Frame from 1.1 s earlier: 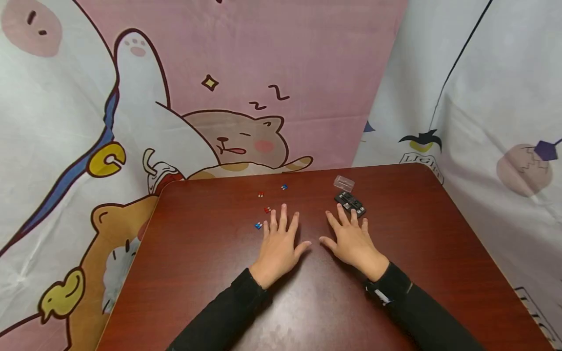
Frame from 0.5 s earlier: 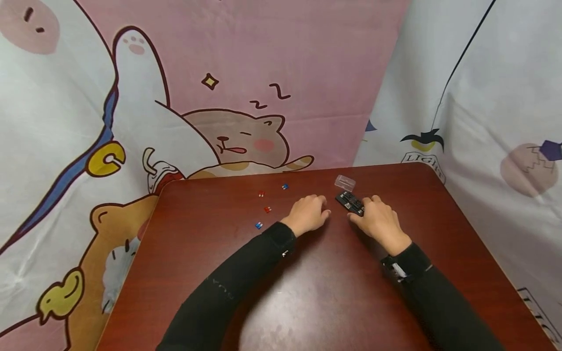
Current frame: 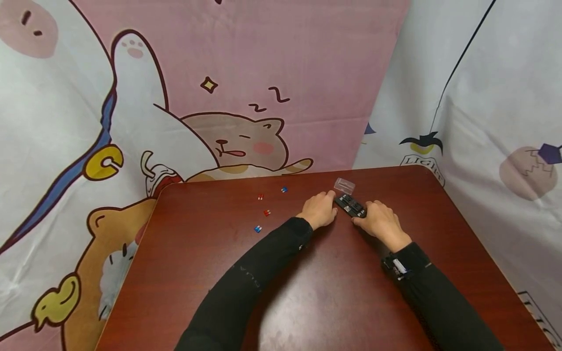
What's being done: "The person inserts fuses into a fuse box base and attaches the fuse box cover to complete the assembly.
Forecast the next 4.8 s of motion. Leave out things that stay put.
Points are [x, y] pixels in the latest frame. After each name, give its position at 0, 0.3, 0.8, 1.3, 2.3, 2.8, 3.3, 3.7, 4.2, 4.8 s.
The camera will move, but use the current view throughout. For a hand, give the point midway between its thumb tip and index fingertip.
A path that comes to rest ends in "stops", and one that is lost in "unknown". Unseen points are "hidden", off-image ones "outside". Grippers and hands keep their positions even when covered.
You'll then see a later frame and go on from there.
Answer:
black fuse box base: [350, 206] [349, 207] [347, 210] [325, 217] [305, 228] stops
left hand: [336, 204] [339, 201] [336, 205] [313, 215] [293, 233] [293, 233] [284, 227] [257, 222] [252, 235] [253, 234]
right hand: [360, 215] [358, 215] [356, 214] [334, 220] [314, 230] stops

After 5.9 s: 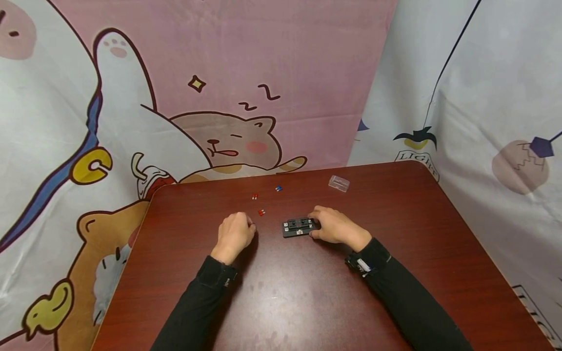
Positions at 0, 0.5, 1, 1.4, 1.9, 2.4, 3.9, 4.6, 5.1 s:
small blue blade fuse: [260, 222] [265, 216] [285, 216] hidden hidden hidden hidden hidden hidden
left hand: [251, 228] [262, 218] [284, 219] [291, 221] stops

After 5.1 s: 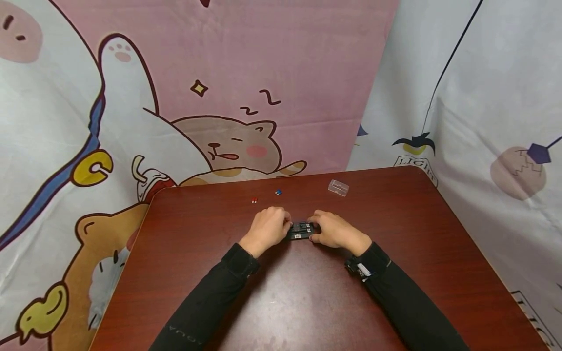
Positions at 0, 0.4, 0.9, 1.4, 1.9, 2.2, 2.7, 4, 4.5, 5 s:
left hand: [289, 224] [275, 211] [252, 203] [252, 199] [251, 200] [251, 199] [252, 198] [260, 198] [278, 201] [292, 206]

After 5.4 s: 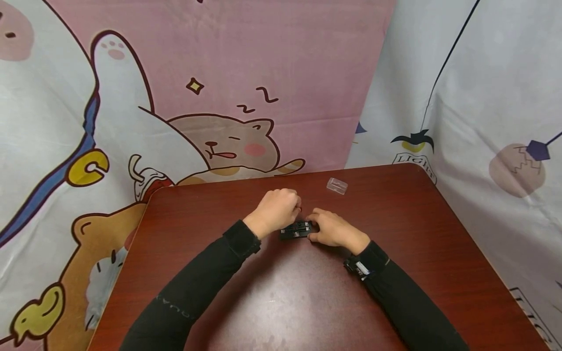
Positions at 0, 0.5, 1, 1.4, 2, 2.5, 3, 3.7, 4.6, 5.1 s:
left hand: [298, 211] [301, 219] [300, 221] [300, 222] [301, 222] [300, 222] [299, 222] [278, 210] [260, 215] [255, 218]

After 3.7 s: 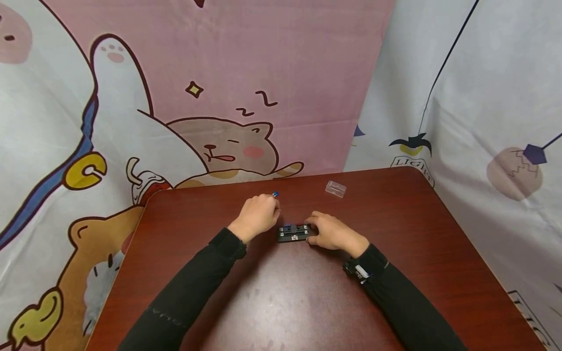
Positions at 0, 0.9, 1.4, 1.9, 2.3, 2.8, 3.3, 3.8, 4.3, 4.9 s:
small red blade fuse: hidden hidden [259, 218] [259, 217] [260, 218] [264, 217] [269, 216] [274, 215] [280, 220] [284, 225]
left hand: [277, 213] [259, 218] [254, 221] [254, 222] [254, 220] [257, 221] [261, 216] [271, 218] [277, 222] [282, 226]

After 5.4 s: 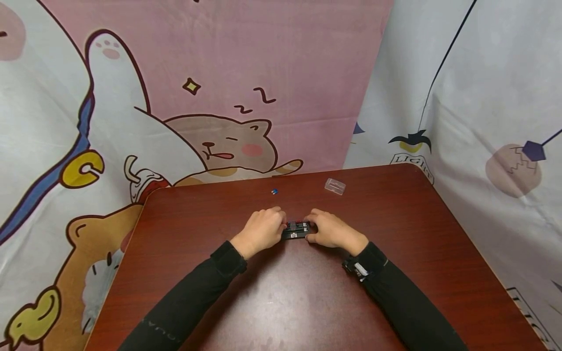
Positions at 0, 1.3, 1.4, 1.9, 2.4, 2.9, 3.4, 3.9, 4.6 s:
left hand: [283, 228] [285, 230] [284, 229] [284, 229] [286, 229] [286, 222] [273, 203] [276, 191] [275, 192]

